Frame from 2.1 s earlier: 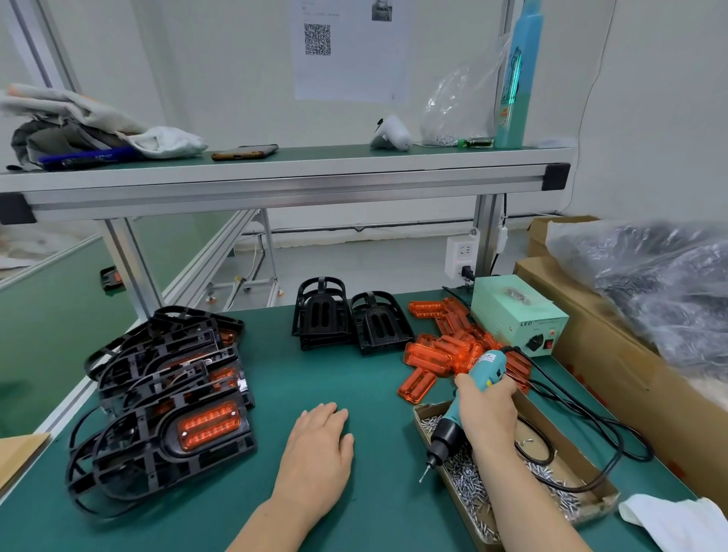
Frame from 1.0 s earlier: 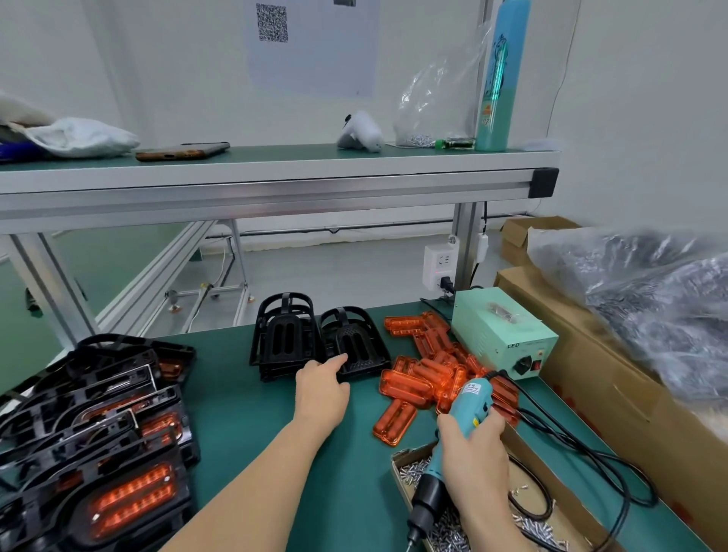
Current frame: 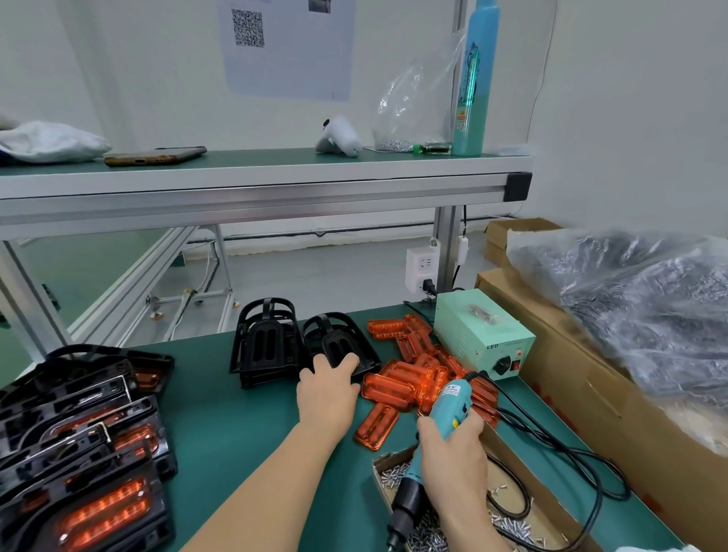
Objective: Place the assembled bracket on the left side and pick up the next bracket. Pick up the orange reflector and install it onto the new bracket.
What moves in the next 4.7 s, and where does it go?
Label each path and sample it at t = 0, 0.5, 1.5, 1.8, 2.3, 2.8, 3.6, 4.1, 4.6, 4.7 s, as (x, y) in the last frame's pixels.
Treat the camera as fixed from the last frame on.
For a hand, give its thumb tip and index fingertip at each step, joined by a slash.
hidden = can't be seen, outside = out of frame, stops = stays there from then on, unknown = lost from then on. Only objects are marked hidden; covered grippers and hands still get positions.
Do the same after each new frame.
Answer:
black plastic bracket: (341, 344) (345, 347) (346, 378) (324, 412) (273, 475) (275, 516) (294, 550) stops
left hand: (355, 377)/(350, 357) (351, 379)/(352, 363) (322, 379)/(325, 381) (287, 388)/(301, 370) (270, 400)/(285, 363) (302, 445)/(328, 412) (322, 485)/(324, 470) (395, 424)/(387, 444) (392, 440)/(383, 445) (382, 442)/(380, 440)
right hand: (424, 418)/(460, 412) (425, 419)/(461, 409) (425, 416)/(458, 416) (425, 416)/(457, 418) (426, 415)/(459, 418) (427, 414)/(457, 418) (422, 421)/(457, 420) (433, 415)/(477, 393) (430, 419)/(449, 400) (430, 419)/(451, 402)

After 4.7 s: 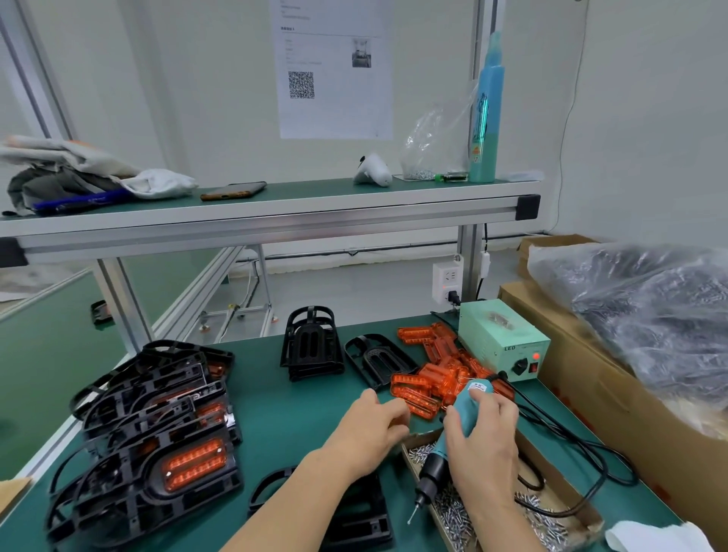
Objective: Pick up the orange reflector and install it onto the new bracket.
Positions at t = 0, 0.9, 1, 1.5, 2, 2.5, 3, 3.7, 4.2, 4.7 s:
orange reflector: (394, 409) (362, 415) (360, 420) (352, 431) (351, 431) (352, 430) (352, 430) (358, 454) (342, 442) (347, 461)
left hand: (409, 424)/(408, 423) (348, 426)/(357, 414) (346, 430)/(353, 418) (349, 465)/(348, 416) (342, 465)/(339, 410) (332, 463)/(334, 424) (334, 458)/(333, 422) (344, 423)/(350, 437) (319, 442)/(323, 442) (287, 447)/(301, 448)
right hand: (451, 406)/(469, 393) (401, 424)/(391, 378) (386, 432)/(377, 386) (372, 441)/(368, 404) (367, 442)/(364, 406) (370, 442)/(366, 409) (369, 441)/(365, 407) (360, 425)/(352, 402) (336, 464)/(341, 422) (348, 478)/(342, 439)

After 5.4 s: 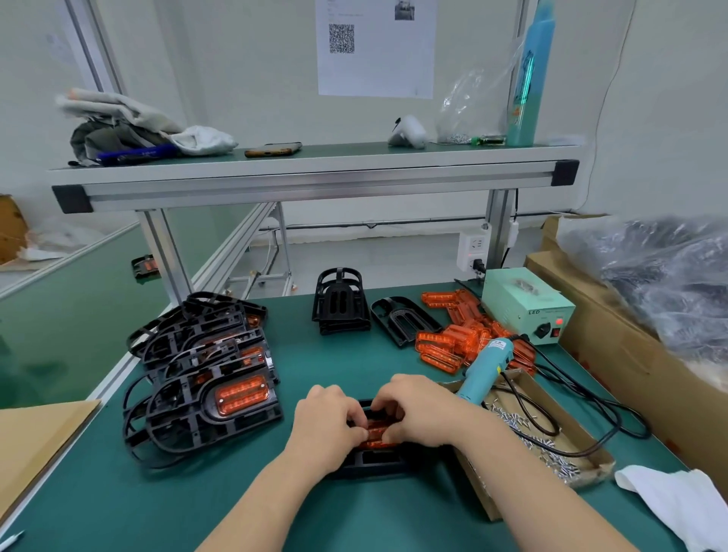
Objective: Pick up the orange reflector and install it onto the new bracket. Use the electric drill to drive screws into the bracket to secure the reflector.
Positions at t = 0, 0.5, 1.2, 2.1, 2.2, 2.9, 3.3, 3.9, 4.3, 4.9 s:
teal electric screwdriver: (481, 377) (474, 388) (486, 380) (518, 361) (515, 359) (518, 352) (505, 334) (496, 335) (492, 341) (490, 350)
black plastic bracket: (364, 446) (357, 439) (356, 440) (335, 442) stops
orange reflector: (377, 435) (391, 431) (396, 428) (388, 423) stops
small silver screw: hidden hidden hidden hidden hidden hidden (424, 407) (409, 387) stops
left hand: (369, 425)/(370, 422) (385, 424)/(389, 426) (382, 421)/(383, 410) (464, 409)/(464, 409) (463, 407)/(465, 408) (453, 380)/(456, 389) (417, 406)/(421, 397) (406, 401)/(405, 395) (408, 407)/(404, 402) (400, 403)/(402, 397)
right hand: (380, 430)/(371, 402) (468, 351)/(479, 361) (466, 366)/(475, 380) (502, 331)/(486, 334) (499, 328)/(485, 335) (499, 319)/(491, 324) (482, 305)/(487, 316) (480, 305)/(489, 313) (477, 312)/(487, 322) (476, 321)/(484, 328)

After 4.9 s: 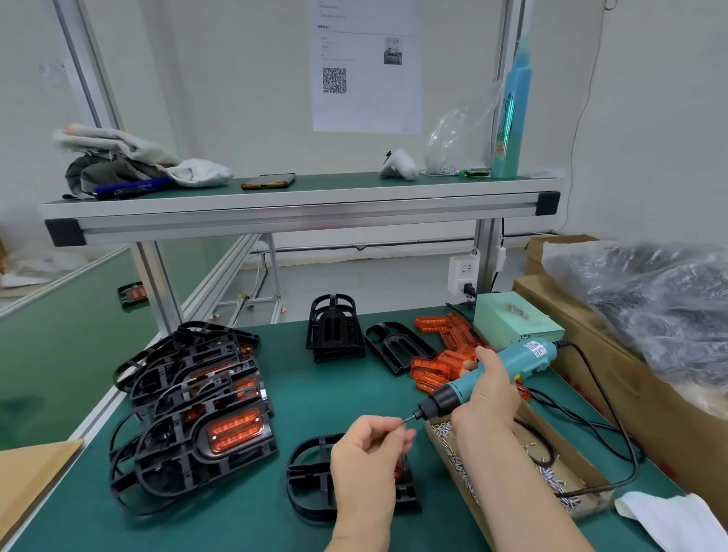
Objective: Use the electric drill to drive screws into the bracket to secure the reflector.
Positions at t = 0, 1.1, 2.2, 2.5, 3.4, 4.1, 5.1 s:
teal electric screwdriver: (487, 378) (481, 379) (477, 354) (458, 351) (446, 359) (428, 360) (504, 386)
black plastic bracket: (325, 476) (325, 476) (354, 472) stops
orange reflector: (398, 470) hidden (382, 468) stops
small silver screw: (405, 421) (404, 421) (407, 445) (404, 451) hidden hidden hidden
left hand: (400, 434)/(402, 428) (402, 432)/(409, 432) (408, 504)/(382, 424) (405, 512)/(388, 455) (405, 507)/(389, 457) (404, 505)/(390, 458) (385, 457)/(382, 457)
right hand: (471, 348)/(479, 354) (465, 349)/(474, 357) (452, 332)/(465, 338) (431, 335)/(441, 338) (415, 348)/(428, 353) (394, 358)/(408, 364) (489, 351)/(497, 361)

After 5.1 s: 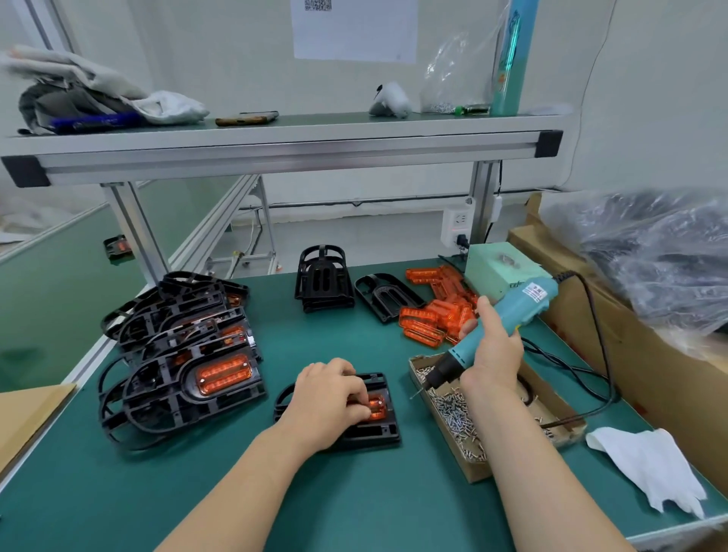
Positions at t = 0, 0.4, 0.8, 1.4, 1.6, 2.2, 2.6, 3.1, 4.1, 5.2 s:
teal electric screwdriver: (489, 331) (488, 347) (489, 351) (489, 353) (488, 355) (487, 355) (488, 356) (480, 342) (445, 335) (408, 292)
small silver screw: hidden hidden hidden hidden hidden hidden hidden (408, 375) (365, 366) (338, 389)
left hand: (370, 398)/(367, 397) (361, 400)/(356, 407) (361, 393)/(360, 405) (444, 378)/(446, 380) (436, 385)/(439, 382) (444, 372)/(453, 377) (445, 368)/(449, 366) (401, 381)/(397, 372) (352, 365)/(354, 356) (312, 397)/(308, 378)
right hand: (476, 297)/(483, 307) (495, 308)/(486, 323) (498, 313)/(487, 327) (499, 316)/(477, 330) (499, 317)/(476, 329) (498, 318)/(475, 329) (500, 317)/(476, 328) (479, 304)/(479, 316) (440, 303)/(441, 315) (387, 269)/(396, 279)

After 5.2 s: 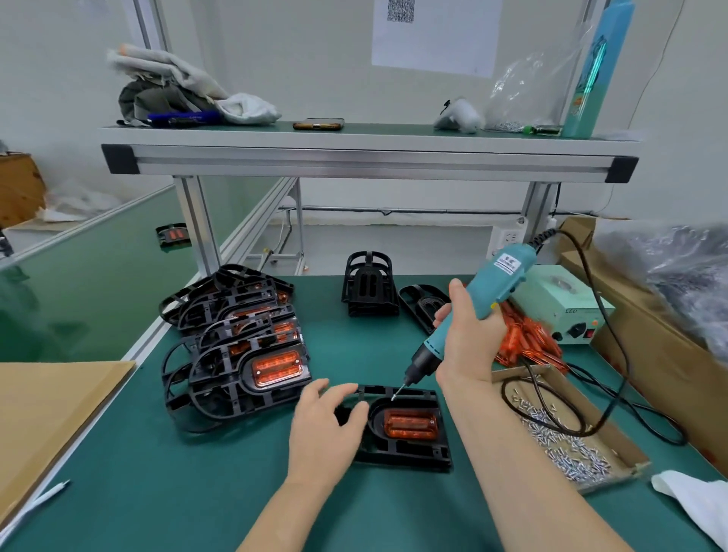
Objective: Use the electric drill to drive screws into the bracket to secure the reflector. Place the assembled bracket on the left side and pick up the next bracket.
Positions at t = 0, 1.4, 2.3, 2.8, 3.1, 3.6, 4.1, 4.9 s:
teal electric screwdriver: (472, 307) (382, 308) (506, 307) (534, 381) (529, 380) (528, 380) (529, 381) (533, 386)
black plastic bracket: (387, 427) (378, 430) (389, 427) (391, 427) (354, 401) (255, 401) (262, 413) (257, 416)
orange reflector: (411, 423) (411, 423) (411, 423) (411, 423) (383, 397) (294, 385) (300, 389) (283, 396)
left hand: (363, 402)/(359, 383) (401, 457)/(368, 382) (404, 457)/(373, 366) (427, 462)/(411, 372) (398, 430)/(369, 349) (307, 426)/(280, 355) (318, 435)/(288, 365) (382, 358)/(367, 325)
right hand: (452, 282)/(460, 293) (352, 319)/(370, 326) (477, 285)/(486, 291) (530, 347)/(528, 361) (523, 352)/(529, 374) (521, 353)/(528, 373) (520, 352)/(528, 373) (516, 366)/(576, 362)

